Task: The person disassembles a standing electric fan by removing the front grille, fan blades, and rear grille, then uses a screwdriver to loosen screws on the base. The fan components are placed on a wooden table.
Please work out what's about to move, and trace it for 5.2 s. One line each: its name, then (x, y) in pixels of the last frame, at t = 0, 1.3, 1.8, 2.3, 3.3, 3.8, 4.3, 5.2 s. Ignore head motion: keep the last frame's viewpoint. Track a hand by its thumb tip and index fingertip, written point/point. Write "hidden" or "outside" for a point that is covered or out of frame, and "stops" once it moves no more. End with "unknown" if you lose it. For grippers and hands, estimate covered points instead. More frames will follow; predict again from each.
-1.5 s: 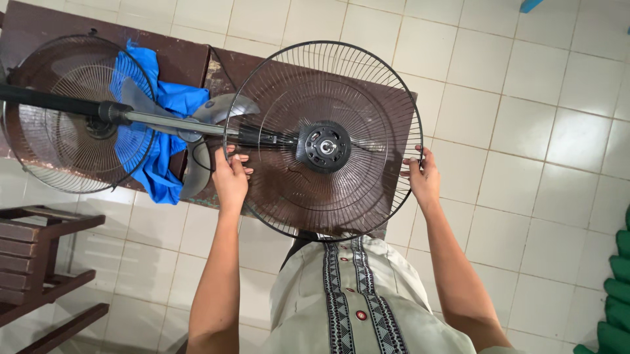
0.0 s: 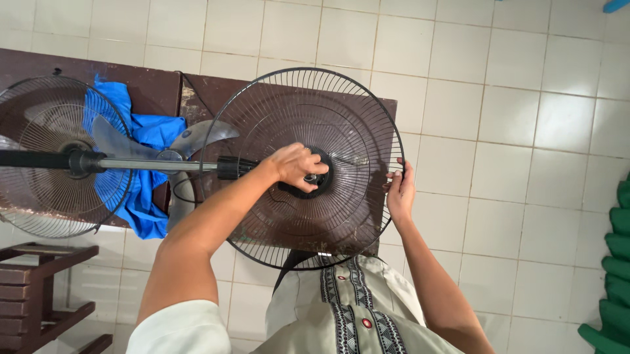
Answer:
left hand: (313, 189)/(318, 171) (304, 187)/(314, 171) (325, 183)/(308, 167) (309, 182)/(313, 161) (322, 180)/(314, 168) (320, 187)/(312, 167) (312, 172)/(320, 163) (304, 183)/(306, 167)

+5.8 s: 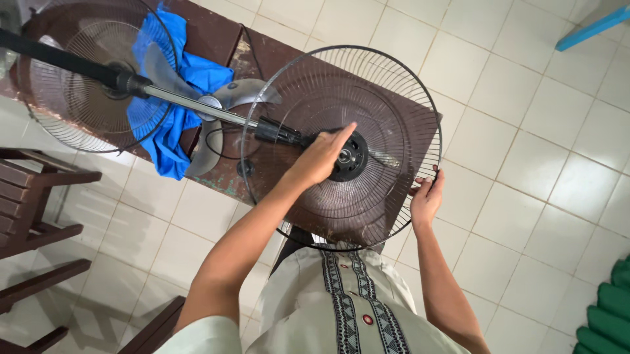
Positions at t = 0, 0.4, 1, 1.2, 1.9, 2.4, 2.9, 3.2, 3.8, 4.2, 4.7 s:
black plastic locking ring nut: (344, 155) (343, 155) (342, 159) (343, 159) (342, 157) (341, 158) (345, 156) (343, 157) (339, 157) (341, 155) (225, 165)
left hand: (333, 157)/(349, 126) (337, 180)/(340, 148) (333, 169)/(357, 143) (341, 172)/(354, 149) (345, 154)/(351, 147) (341, 176)/(343, 143) (336, 173)/(352, 128) (336, 176)/(349, 145) (350, 185)/(348, 147) (350, 167)/(350, 136) (240, 160)/(216, 151)
right hand: (428, 178)/(434, 167) (429, 176)/(433, 165) (427, 175)/(432, 163) (428, 176)/(432, 164) (426, 175)/(431, 163) (427, 175)/(432, 163) (428, 173)/(433, 161) (426, 173)/(431, 160) (424, 173)/(428, 158) (425, 172)/(429, 158) (435, 165)/(431, 158)

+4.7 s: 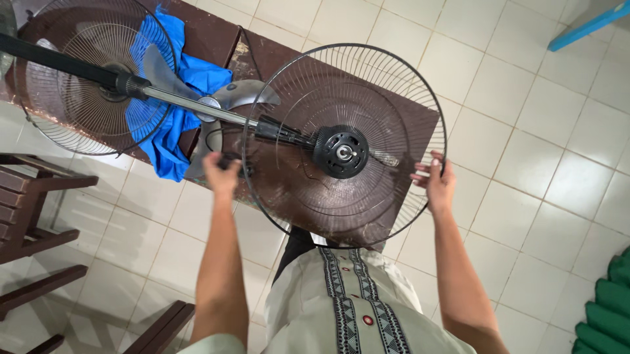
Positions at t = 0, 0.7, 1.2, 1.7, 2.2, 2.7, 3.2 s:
black wire rear fan grille: (344, 148) (330, 167) (149, 169) (66, 163) (78, 46) (90, 38) outside
black plastic locking ring nut: (225, 161) (261, 150) (287, 141) stops
gray three-blade fan propeller: (208, 108) (208, 108) (208, 108) (208, 108) (208, 108) (208, 108) (161, 22)
left hand: (240, 156)/(216, 147) (207, 171)/(219, 150) (65, 265)/(84, 232) (23, 248)/(45, 238) (66, 130)/(77, 136) (85, 119)/(67, 140) (209, 83)/(212, 68)
right hand: (435, 159)/(431, 153) (475, 126)/(467, 113) (373, 119)/(371, 94) (296, 111)/(296, 94) (289, 120)/(288, 114) (311, 133)/(313, 128) (328, 148)/(366, 133)

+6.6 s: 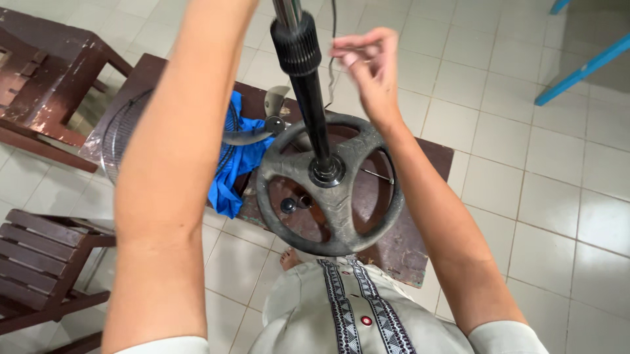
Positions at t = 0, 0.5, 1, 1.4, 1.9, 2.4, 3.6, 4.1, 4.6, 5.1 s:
fan stand with motor and round base: hidden (318, 110) (337, 122) (329, 121) (298, 132) (301, 131) (306, 142) (330, 136) (323, 131) (323, 130)
clear-handled screwdriver: (382, 177) (382, 177) (382, 177) (382, 177) (390, 186) (389, 192) (323, 211) (284, 222) (296, 196) (306, 188)
right hand: (340, 60)/(353, 31) (297, 94)/(297, 66) (321, 110)/(320, 89) (349, 123)/(350, 86) (401, 199)/(403, 180) (402, 205)/(403, 192) (320, 242)/(326, 228) (318, 196)/(334, 156) (322, 183)/(320, 137) (325, 176)/(317, 129)

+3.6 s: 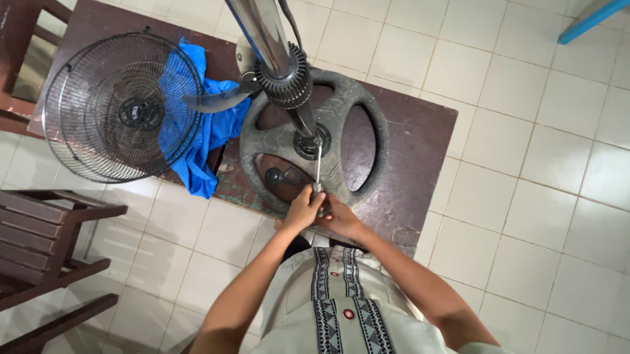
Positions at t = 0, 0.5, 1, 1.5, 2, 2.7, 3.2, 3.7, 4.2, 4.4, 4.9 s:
fan stand with motor and round base: (295, 106) (323, 97) (312, 98) (312, 98) (308, 102) (308, 101) (309, 98) (311, 96) stops
clear-handled screwdriver: (318, 184) (275, 202) (282, 186) (294, 176) (303, 173) (301, 169) (304, 170) (299, 170) (301, 168) (298, 170) (290, 187)
left hand: (322, 194)/(317, 188) (280, 225)/(265, 204) (281, 191)/(278, 177) (290, 177)/(294, 164) (304, 173)/(306, 169) (304, 170)/(303, 153) (308, 172)/(304, 155) (302, 173)/(306, 149) (303, 170)/(299, 141) (299, 175)/(300, 157) (270, 170)/(262, 179)
right hand: (316, 219)/(322, 202) (312, 167)/(328, 122) (314, 162)/(309, 107) (316, 158)/(304, 101) (314, 159)/(298, 98) (312, 154)/(301, 102) (312, 151)/(302, 102) (313, 152)/(302, 103) (314, 153)/(302, 101) (315, 154)/(302, 102) (316, 150)/(305, 98)

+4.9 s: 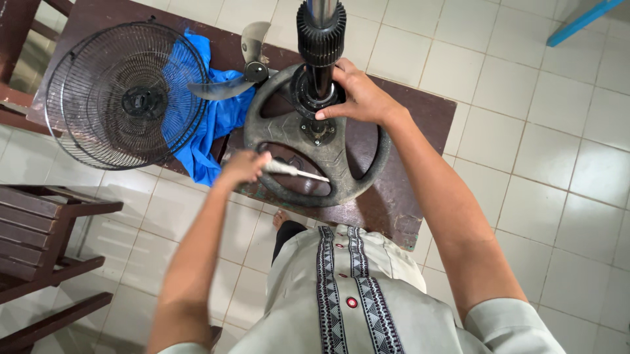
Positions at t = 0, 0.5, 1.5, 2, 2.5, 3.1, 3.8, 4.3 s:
clear-handled screwdriver: (289, 170) (294, 177) (294, 177) (283, 165) (291, 138) (298, 137) (300, 143) (302, 151)
left hand: (271, 152)/(262, 163) (282, 157)/(277, 151) (299, 150)/(296, 144) (274, 172)/(278, 156) (293, 146)/(289, 129) (301, 149)/(298, 128) (308, 150)/(304, 130) (311, 160)/(314, 143)

